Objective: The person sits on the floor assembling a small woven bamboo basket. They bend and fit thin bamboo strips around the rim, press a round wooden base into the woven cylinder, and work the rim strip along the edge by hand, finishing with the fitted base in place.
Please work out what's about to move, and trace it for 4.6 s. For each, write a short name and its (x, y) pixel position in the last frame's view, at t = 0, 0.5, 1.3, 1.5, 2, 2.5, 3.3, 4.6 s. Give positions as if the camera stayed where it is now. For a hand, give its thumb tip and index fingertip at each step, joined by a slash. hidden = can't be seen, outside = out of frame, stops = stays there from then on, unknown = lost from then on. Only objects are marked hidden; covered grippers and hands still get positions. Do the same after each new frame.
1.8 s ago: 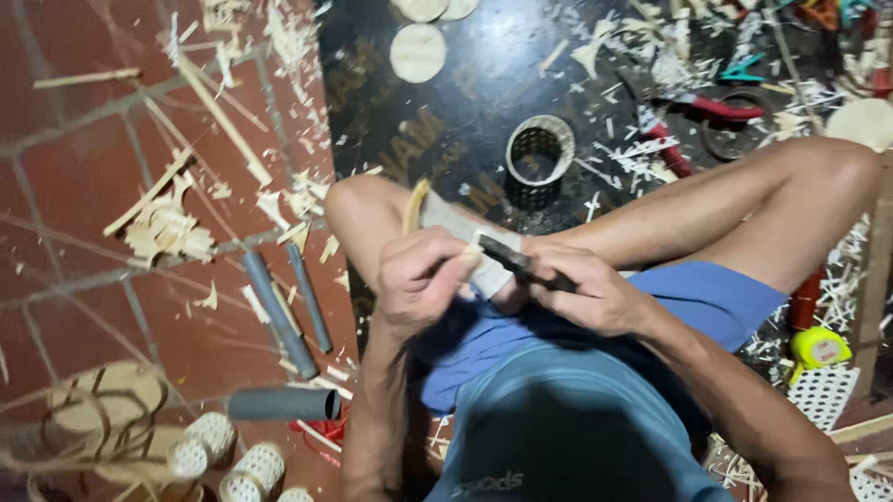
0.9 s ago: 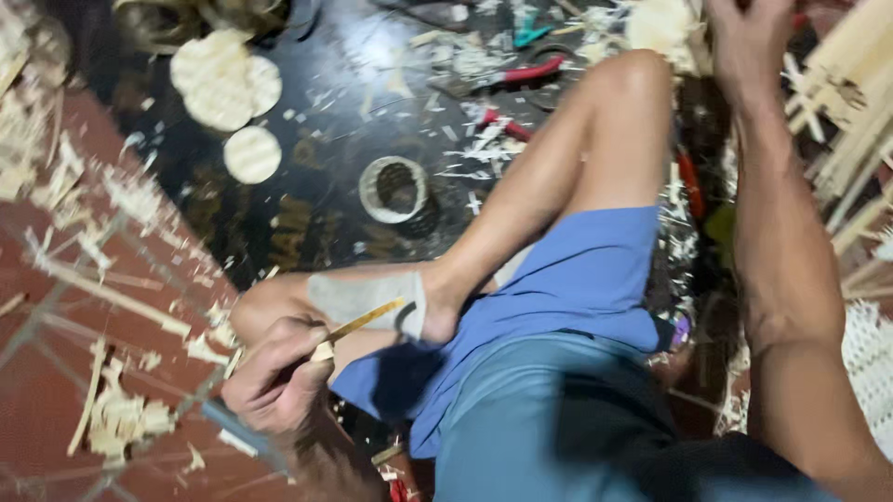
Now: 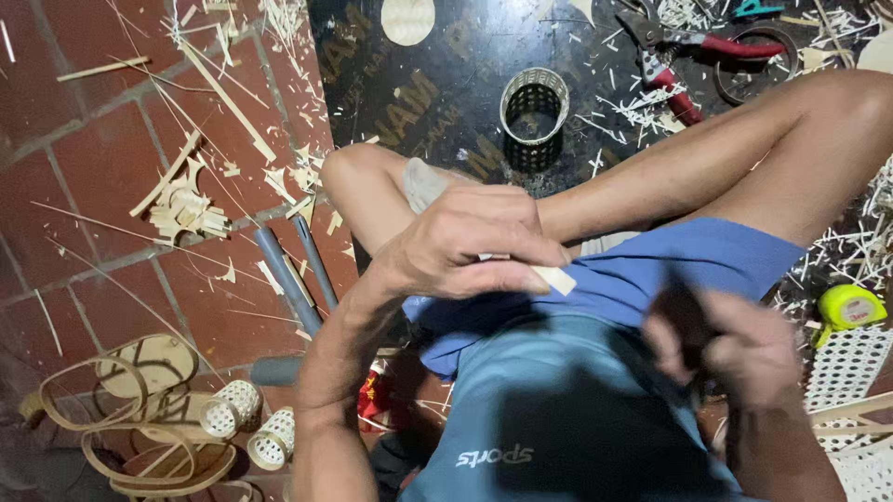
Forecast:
thin bamboo rim strip: (553, 278) (553, 299) (579, 284) (626, 310) (676, 315) (688, 302) (621, 235) (554, 103)
curved split bamboo strip: hidden hidden hidden hidden (667, 333) (664, 324) (598, 269) (393, 35)
knife with reddish-brown handle: (684, 318) (604, 325) (634, 334) (599, 308) (635, 296) (566, 248) (579, 283) (818, 219)
left hand: (541, 287)/(559, 262) (539, 306)/(556, 283) (560, 268)/(571, 244) (561, 277)/(570, 257) (549, 246)/(559, 222) (531, 221)/(535, 200) (523, 190)/(522, 151) (492, 112)/(492, 70)
right hand: (717, 337)/(673, 300) (638, 362)/(580, 307) (644, 355)/(614, 325) (617, 332)/(585, 297) (622, 294)/(585, 306) (597, 284)/(558, 225) (561, 231)/(538, 180) (641, 87)/(623, 82)

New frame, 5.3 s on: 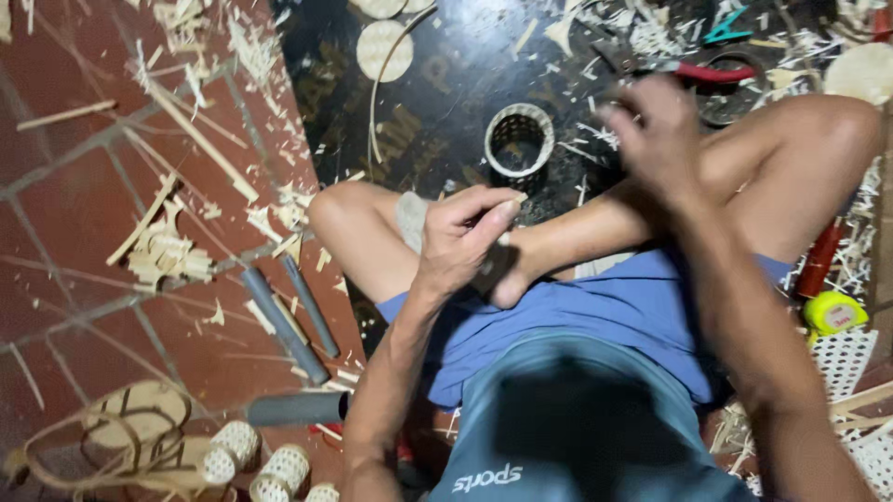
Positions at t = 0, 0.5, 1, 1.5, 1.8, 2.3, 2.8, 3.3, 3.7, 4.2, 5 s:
thin bamboo rim strip: (513, 202) (437, 194) (400, 186) (390, 196) (419, 200) (541, 171) (739, 127) (621, 179) (557, 153) (506, 127) (513, 109)
red-handled pruning shears: (670, 72) (654, 54) (562, 240) (575, 252) (608, 63) stops
left hand: (510, 209)/(517, 198) (488, 213)/(493, 206) (495, 225)/(488, 220) (477, 241)/(469, 241) (369, 264)/(375, 263) (356, 190)/(389, 200) (500, 142)/(496, 136) (464, 155)/(478, 136) (405, 175)/(420, 155) (502, 205)/(497, 192) (506, 175)/(508, 168)
right hand: (603, 119)/(612, 100) (654, 83)/(675, 42) (583, 272)/(559, 198) (579, 265)/(555, 212) (605, 95)/(620, 39) (649, 127)/(624, 116) outside/(862, 148) (780, 141)/(746, 157) (693, 83)/(665, 105) (540, 193)/(541, 180) (548, 181)/(539, 170)

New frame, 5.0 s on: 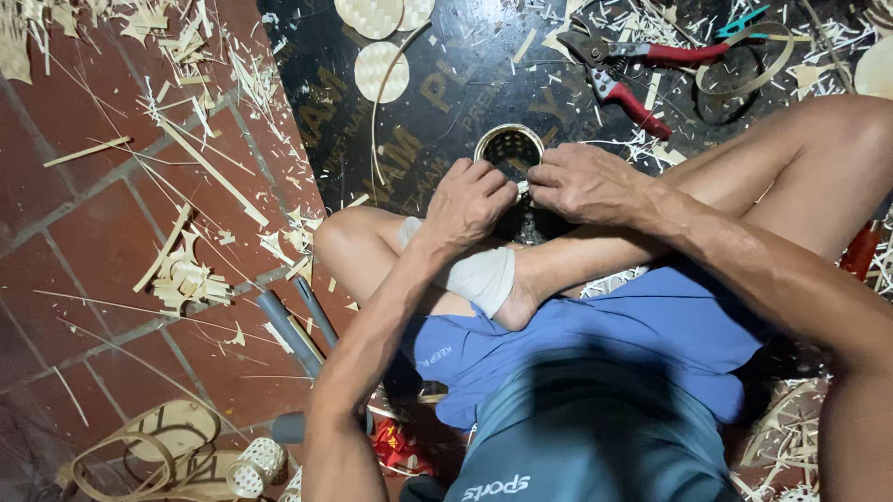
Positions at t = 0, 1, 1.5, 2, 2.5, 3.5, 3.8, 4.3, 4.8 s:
woven bamboo cylinder basket: (509, 159) (509, 153) (503, 158) (495, 161) (491, 154) (479, 152) (485, 145) (487, 146) (493, 143)
thin bamboo rim strip: (509, 128) (509, 125) (501, 128) (493, 132) (487, 129) hidden hidden hidden hidden
left hand: (506, 198)/(508, 191) (506, 183)/(509, 177) (492, 197)/(498, 186) (484, 200)/(486, 197) (480, 198)/(470, 202) (471, 195)/(476, 192) (473, 189)/(478, 184) (478, 190)/(481, 186) (486, 184)/(483, 182)
right hand: (552, 202)/(542, 190) (545, 198)/(539, 185) (540, 199)/(531, 185) (519, 197)/(521, 190) (506, 184)/(511, 177) (508, 185)/(516, 178) (517, 180)/(530, 174) (512, 181)/(517, 175) (530, 175)/(505, 162)

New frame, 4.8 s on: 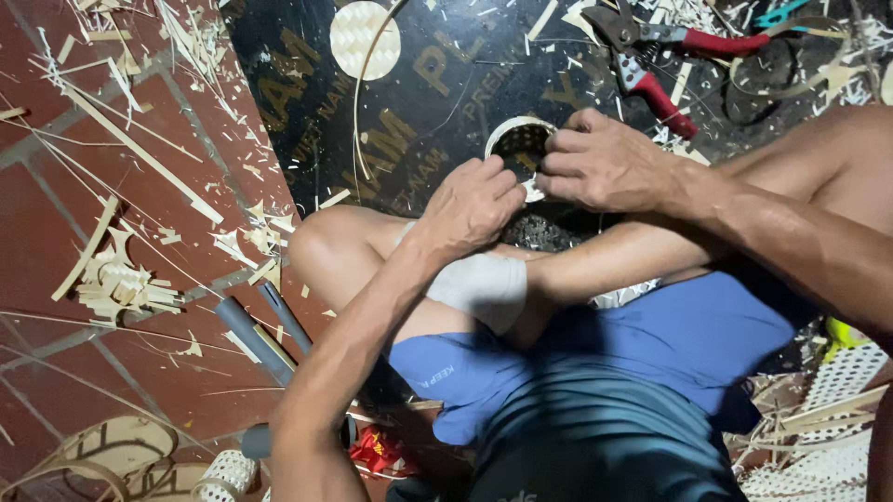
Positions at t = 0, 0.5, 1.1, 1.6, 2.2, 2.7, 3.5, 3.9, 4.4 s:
woven bamboo cylinder basket: (522, 155) (529, 128) (531, 127) (539, 134) (542, 158) (537, 195) (521, 183) (506, 171) (514, 175)
left hand: (514, 204)/(511, 202) (514, 184)/(510, 182) (520, 181)/(522, 175) (510, 178)/(508, 168) (568, 216)/(549, 202) (519, 164)/(510, 165) (475, 155)/(465, 134) (361, 33)/(330, 15) (494, 147)/(498, 134)
right hand: (563, 193)/(535, 177) (566, 170)/(560, 158) (563, 172)/(549, 158) (563, 192)/(555, 178) (583, 153)/(593, 134) (546, 167)/(556, 161) (544, 163)/(544, 153) (535, 126)/(538, 111) (510, 131)/(515, 128)

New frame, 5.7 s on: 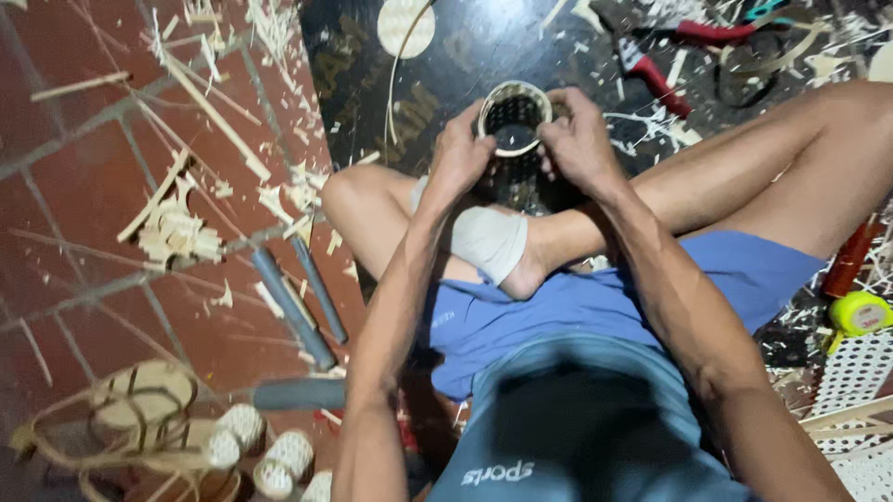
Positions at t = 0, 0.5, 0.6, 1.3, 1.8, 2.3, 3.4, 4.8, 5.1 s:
round woven base disc: (406, 27) (406, 27) (406, 27) (406, 27) (368, 12) (509, 109) (512, 111) (514, 97) (513, 101)
coiled bamboo rings: (758, 60) (732, 14) (726, 4) outside hidden hidden hidden hidden hidden
left hand: (490, 138)/(487, 98) (368, 12)/(351, 10) outside (417, 27)/outside outside (473, 107)/(474, 90) (483, 123)/(479, 117) (508, 120)/(484, 89) (508, 122)/(482, 87)
right hand: (536, 123)/(534, 100) (774, 66)/(780, 66) (787, 52)/(793, 50) outside outside (543, 91)/(539, 91) (533, 91)/(538, 80) (508, 69)/(530, 57) (505, 95)/(523, 62)

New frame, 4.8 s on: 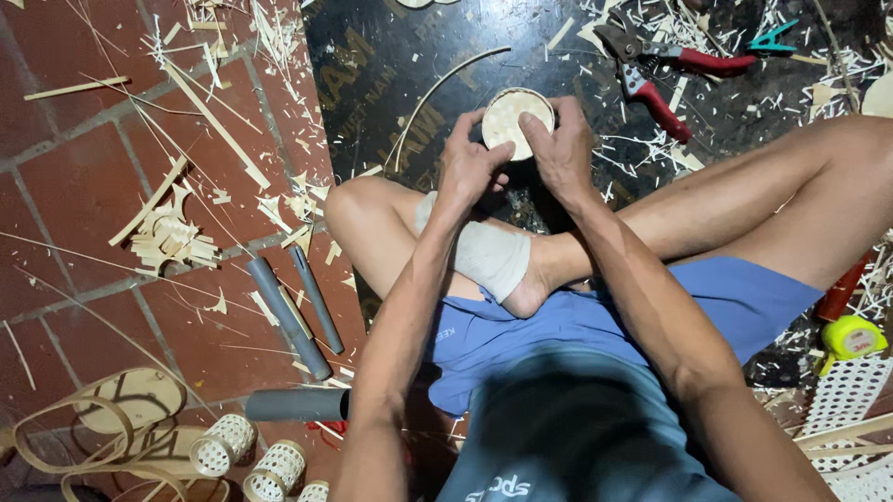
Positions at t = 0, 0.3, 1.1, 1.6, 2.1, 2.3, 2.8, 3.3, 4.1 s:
woven bamboo cylinder basket: (518, 131) (516, 132) (510, 118) (508, 119) (517, 111) (526, 124) (524, 146) (525, 145) (526, 139)
round woven base disc: (518, 123) (518, 128) (507, 109) (508, 112) (518, 120) (525, 138) (525, 146) stops
left hand: (512, 148)/(488, 114) (511, 149)/(487, 113) (504, 133)/(480, 95) (505, 133)/(483, 102) (495, 138)/(481, 99) (498, 158)/(488, 114) (513, 125)/(505, 104) (513, 121)/(509, 102) (513, 172)/(498, 120)
right hand: (515, 101)/(537, 90) (511, 127)/(530, 94) (504, 121)/(520, 74) (504, 114)/(520, 83) (540, 103)/(544, 61) (557, 129)/(562, 89) (527, 107)/(526, 89) (522, 104)/(521, 86) (551, 133)/(558, 106)

